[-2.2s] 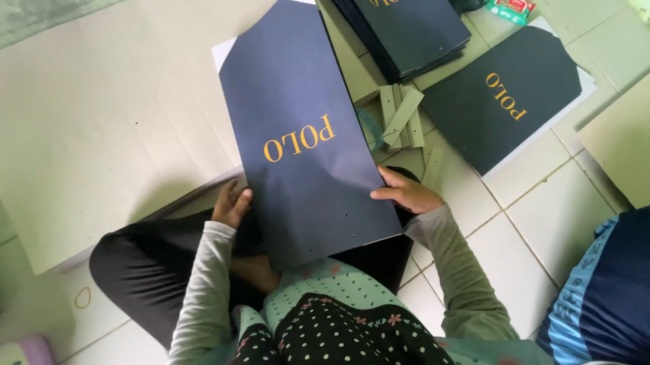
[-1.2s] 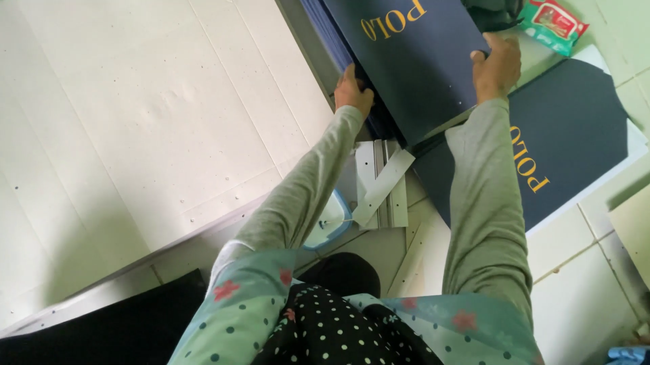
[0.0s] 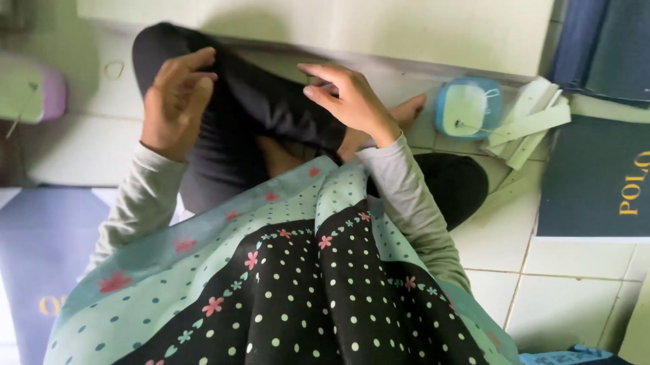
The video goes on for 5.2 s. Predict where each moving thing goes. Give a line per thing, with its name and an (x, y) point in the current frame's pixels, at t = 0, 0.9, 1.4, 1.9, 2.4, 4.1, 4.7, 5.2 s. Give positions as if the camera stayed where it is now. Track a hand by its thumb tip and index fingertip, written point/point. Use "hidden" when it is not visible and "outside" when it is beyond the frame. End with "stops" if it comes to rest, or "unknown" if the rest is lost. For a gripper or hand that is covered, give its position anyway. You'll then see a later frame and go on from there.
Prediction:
large unglued navy POLO bag sheet: (51, 259) (51, 259) (64, 277) (59, 276) (68, 273) (82, 236) outside outside
left hand: (207, 85)/(210, 56) (131, 273)/(112, 277) (95, 341)/(92, 358) (77, 363)/outside (71, 356)/outside (16, 327)/(45, 340) outside outside
right hand: (308, 92)/(302, 68) (124, 196)/(112, 189) (139, 198)/(142, 184) (144, 191)/(150, 171) (152, 191)/(147, 167) (130, 273)/(119, 226) (568, 24)/(586, 9) (543, 23)/(574, 8)

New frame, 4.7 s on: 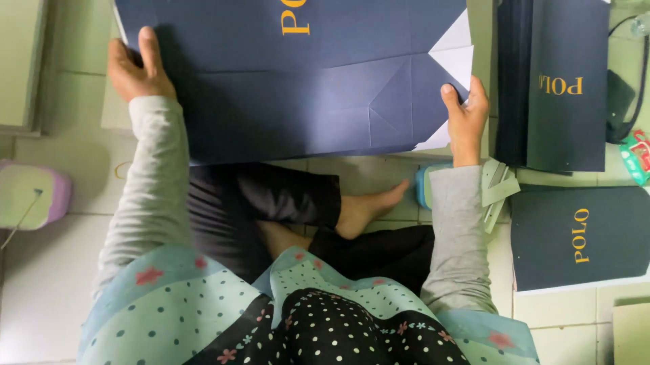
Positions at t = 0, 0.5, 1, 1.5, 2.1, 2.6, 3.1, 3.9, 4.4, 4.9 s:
large unglued navy POLO bag sheet: (305, 61) (332, 40) (321, 41) (331, 41) (329, 38) (322, 38) (344, 81) hidden hidden (331, 113)
wooden glue swab stick: (411, 176) (411, 176) (411, 176) (411, 176) hidden hidden hidden (479, 165) (472, 173) (475, 171)
left hand: (145, 31)/(140, 60) (211, 30)/(197, 20) (213, 45)/(203, 29) (222, 42)/(213, 26) (230, 51)/(219, 28) (222, 40)/(217, 31) (252, 121)/(251, 103) unknown
right hand: (445, 89)/(452, 81) (442, 90)/(458, 81) (397, 101)/(407, 79) (363, 124)/(362, 108) (370, 102)/(371, 80) (370, 56)/(375, 50) (377, 194)/(379, 165) (488, 169)/(489, 167) (472, 171)/(473, 173) (476, 166)/(473, 173)

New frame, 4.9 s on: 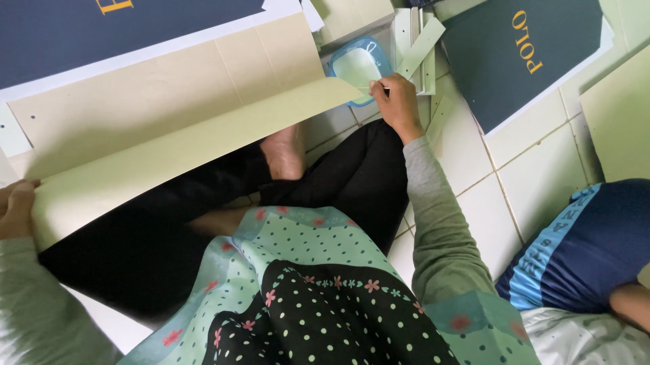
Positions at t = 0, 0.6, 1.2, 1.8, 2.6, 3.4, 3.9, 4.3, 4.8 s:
large unglued navy POLO bag sheet: (173, 101) outside outside outside stops
wooden glue swab stick: (374, 88) (400, 18) outside outside outside outside outside outside outside
left hand: (27, 190)/(31, 181) outside outside outside outside outside outside outside outside
right hand: (371, 85)/(372, 93) (441, 30)/(443, 28) (35, 18)/(62, 18) outside outside outside outside outside outside

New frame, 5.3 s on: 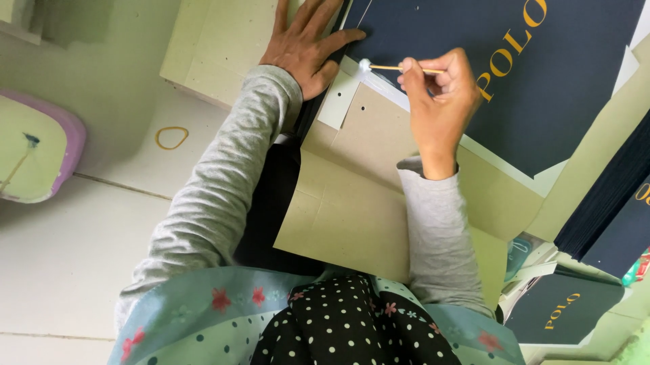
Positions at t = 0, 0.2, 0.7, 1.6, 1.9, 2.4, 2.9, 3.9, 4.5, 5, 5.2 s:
wooden glue swab stick: (397, 69) (382, 58) (381, 61) (455, 116) (421, 95) (438, 113) (410, 85) (441, 108) (454, 115) (487, 154) (491, 153)
left hand: (323, 72)/(358, 33) (327, 72)/(359, 33) (328, 71)/(357, 35) (333, 79)/(351, 41) (333, 81)/(351, 42) (329, 84)/(349, 42) (330, 83)/(352, 40) (338, 80)/(349, 39) (327, 78)/(342, 36) stops
right hand: (404, 65)/(424, 73) (387, 54)/(405, 64) (384, 55)/(402, 67) (465, 113)/(479, 125) (422, 90)/(438, 99) (443, 111)/(460, 118) (412, 82)/(429, 92) (445, 108)/(460, 116) (462, 120)/(476, 125) (496, 159)/(507, 164) (498, 156)/(509, 161)

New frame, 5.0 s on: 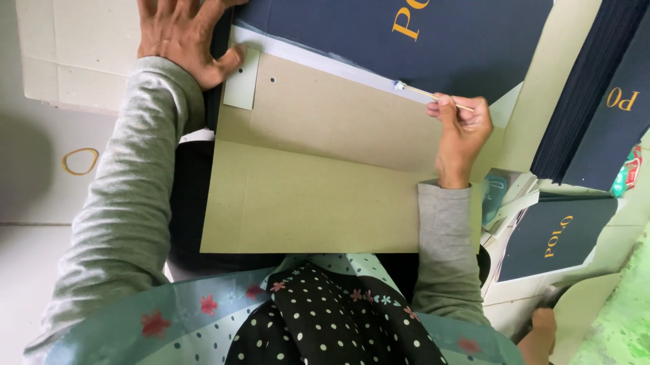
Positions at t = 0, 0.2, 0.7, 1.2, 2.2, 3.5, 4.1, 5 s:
wooden glue swab stick: (433, 96) (434, 95) (359, 68) (383, 75) (408, 81) (471, 109) (464, 98) (437, 103)
left hand: (233, 51)/outside (234, 51)/outside (233, 53)/outside (233, 51)/outside (236, 40)/outside (233, 39)/outside stops
right hand: (443, 100)/(455, 103) (443, 97)/(455, 100) (370, 71)/(384, 73) (395, 80)/(406, 80) (415, 86)/(428, 92) (483, 110)/(491, 115) (475, 101)/(482, 107) (443, 111)/(452, 116)

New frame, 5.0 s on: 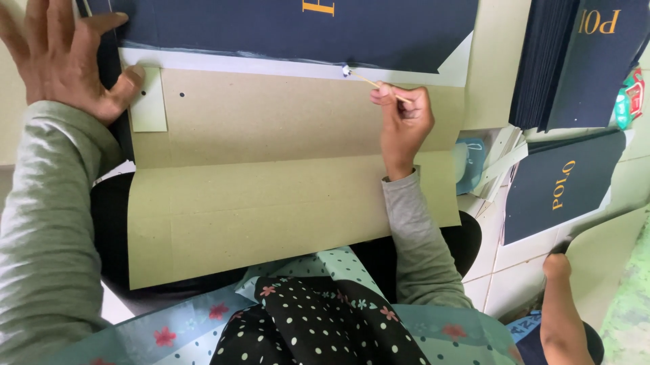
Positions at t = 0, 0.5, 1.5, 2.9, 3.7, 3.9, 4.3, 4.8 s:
wooden glue swab stick: (375, 85) (464, 90) (436, 95) (447, 101) (424, 89) (447, 93) (421, 91) (409, 82)
right hand: (383, 91)/(393, 96) (472, 95)/(478, 102) (446, 99)/(450, 104) (445, 109)/(452, 116) (437, 97)/(444, 97) (453, 97)/(462, 100) (431, 95)/(440, 98) (421, 84)/(428, 87)

